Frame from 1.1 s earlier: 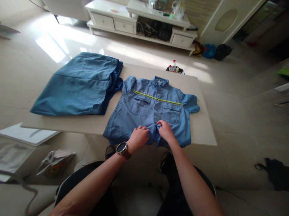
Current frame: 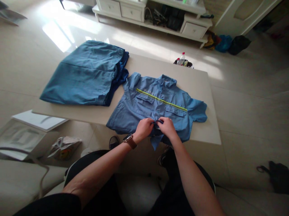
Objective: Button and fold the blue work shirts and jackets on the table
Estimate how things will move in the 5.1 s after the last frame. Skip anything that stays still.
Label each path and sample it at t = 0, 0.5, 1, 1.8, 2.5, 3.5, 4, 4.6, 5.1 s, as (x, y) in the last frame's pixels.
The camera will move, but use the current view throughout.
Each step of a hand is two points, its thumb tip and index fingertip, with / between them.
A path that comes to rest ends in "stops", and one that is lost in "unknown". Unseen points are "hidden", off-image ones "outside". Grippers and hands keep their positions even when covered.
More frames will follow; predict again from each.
blue work shirt with yellow stripe: (157, 112) (159, 118) (158, 120) (155, 121) (156, 122) (157, 126) (157, 130) (157, 131) (153, 132)
left hand: (152, 124)/(154, 126) (155, 134)/(152, 134) (155, 130)/(156, 125) (153, 123)/(155, 126) (154, 121)/(156, 123) (154, 130)/(157, 125) (155, 128)/(153, 125) (155, 122)/(157, 123) (148, 121)/(149, 119)
right hand: (157, 122)/(156, 124) (170, 127)/(166, 125) (161, 124)/(160, 125) (159, 123)/(156, 124) (159, 120)/(157, 122) (166, 124)/(159, 120) (158, 122)/(159, 122) (159, 120)/(158, 121) (166, 117)/(165, 119)

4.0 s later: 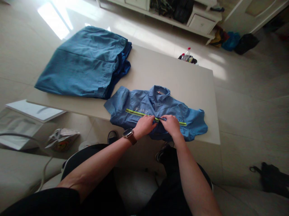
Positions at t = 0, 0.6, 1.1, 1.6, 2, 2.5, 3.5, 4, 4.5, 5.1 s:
blue work shirt with yellow stripe: (158, 127) (158, 128) (154, 129) (153, 127) (154, 127) (154, 128) (168, 103) (172, 85) (168, 98) (169, 96)
left hand: (156, 124)/(154, 122) (156, 119)/(158, 120) (149, 117)/(150, 115) (138, 112)/(139, 104) (138, 113)/(139, 103) (140, 115)/(141, 104) (150, 104)/(150, 95) (154, 111)/(155, 101) (147, 136)/(151, 120) (149, 134)/(153, 131)
right hand: (159, 119)/(160, 119) (160, 117)/(159, 118) (167, 115)/(166, 117) (169, 113)/(167, 104) (172, 108)/(173, 112) (169, 119)/(172, 113) (177, 114)/(179, 107) (167, 119)/(169, 111) (171, 144)/(170, 132) (168, 138)/(166, 130)

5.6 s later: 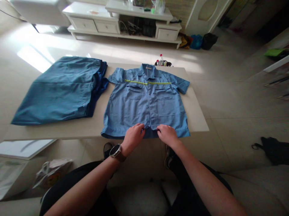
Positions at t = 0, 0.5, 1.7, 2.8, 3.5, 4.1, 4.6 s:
left hand: (143, 131)/(144, 132) (147, 141)/(146, 141) (152, 129)/(149, 132) (151, 132)/(148, 137) (151, 128)/(152, 132) (149, 126)/(149, 132) (149, 125)/(150, 130)
right hand: (159, 130)/(156, 132) (160, 128)/(159, 129) (157, 123)/(158, 125) (158, 125)/(158, 127) (153, 126)/(153, 129) (153, 125)/(151, 128) (152, 125)/(152, 125)

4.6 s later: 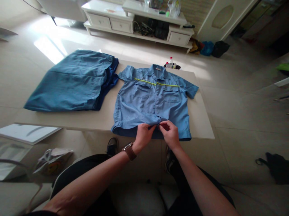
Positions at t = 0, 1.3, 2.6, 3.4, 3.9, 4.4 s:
left hand: (156, 125)/(156, 130) (155, 125)/(155, 131) (158, 127)/(157, 130) (162, 146)/(158, 153) (136, 130)/(140, 129) (133, 146)/(132, 143)
right hand: (159, 125)/(159, 125) (161, 124)/(158, 123) (158, 125)/(160, 127) (157, 130)/(154, 123) (156, 131)/(154, 123) (153, 135)/(152, 128)

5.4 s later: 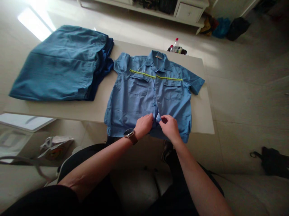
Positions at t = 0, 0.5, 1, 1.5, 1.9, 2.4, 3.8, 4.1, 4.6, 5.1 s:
blue work shirt with yellow stripe: (155, 95) (154, 99) (154, 100) (153, 100) (154, 99) (154, 99) (153, 99) (153, 100) (153, 101) (152, 104)
left hand: (151, 121)/(152, 121) (151, 123)/(152, 122) (151, 124)/(154, 123) (152, 123)/(155, 122) (156, 123)/(156, 124) (155, 121)/(154, 121) (157, 124)/(152, 128) (153, 127)/(152, 129) (150, 126)/(149, 128) (140, 129)/(144, 125)
right hand: (161, 120)/(159, 120) (158, 124)/(156, 124) (158, 122)/(154, 123) (157, 122)/(155, 123) (157, 123)/(155, 123) (156, 122)/(156, 123) (159, 121)/(159, 123) (157, 123)/(158, 124) (156, 127)/(157, 129) (151, 127)/(149, 123)

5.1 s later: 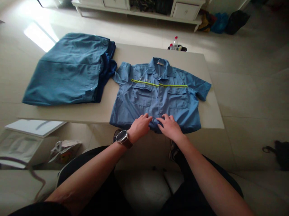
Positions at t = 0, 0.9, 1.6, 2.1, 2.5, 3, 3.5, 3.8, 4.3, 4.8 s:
blue work shirt with yellow stripe: (158, 102) (159, 103) (161, 105) (159, 105) (159, 106) (160, 107) (161, 111) (163, 114) stops
left hand: (148, 127)/(152, 123) (157, 119)/(159, 119) (161, 117)/(162, 117) (160, 117)/(162, 117) (164, 118)/(164, 118) (163, 121)/(165, 117) (161, 132)/(165, 131) (160, 122)/(162, 117) (159, 119)/(160, 118) (161, 116)/(163, 117)
right hand: (158, 125)/(156, 121) (166, 122)/(164, 119) (166, 120)/(164, 118) (165, 118)/(163, 118) (166, 119)/(165, 120) (165, 117)/(166, 120) (165, 119)/(166, 115) (167, 120)/(167, 115) (164, 118)/(165, 119) (166, 117)/(165, 117)

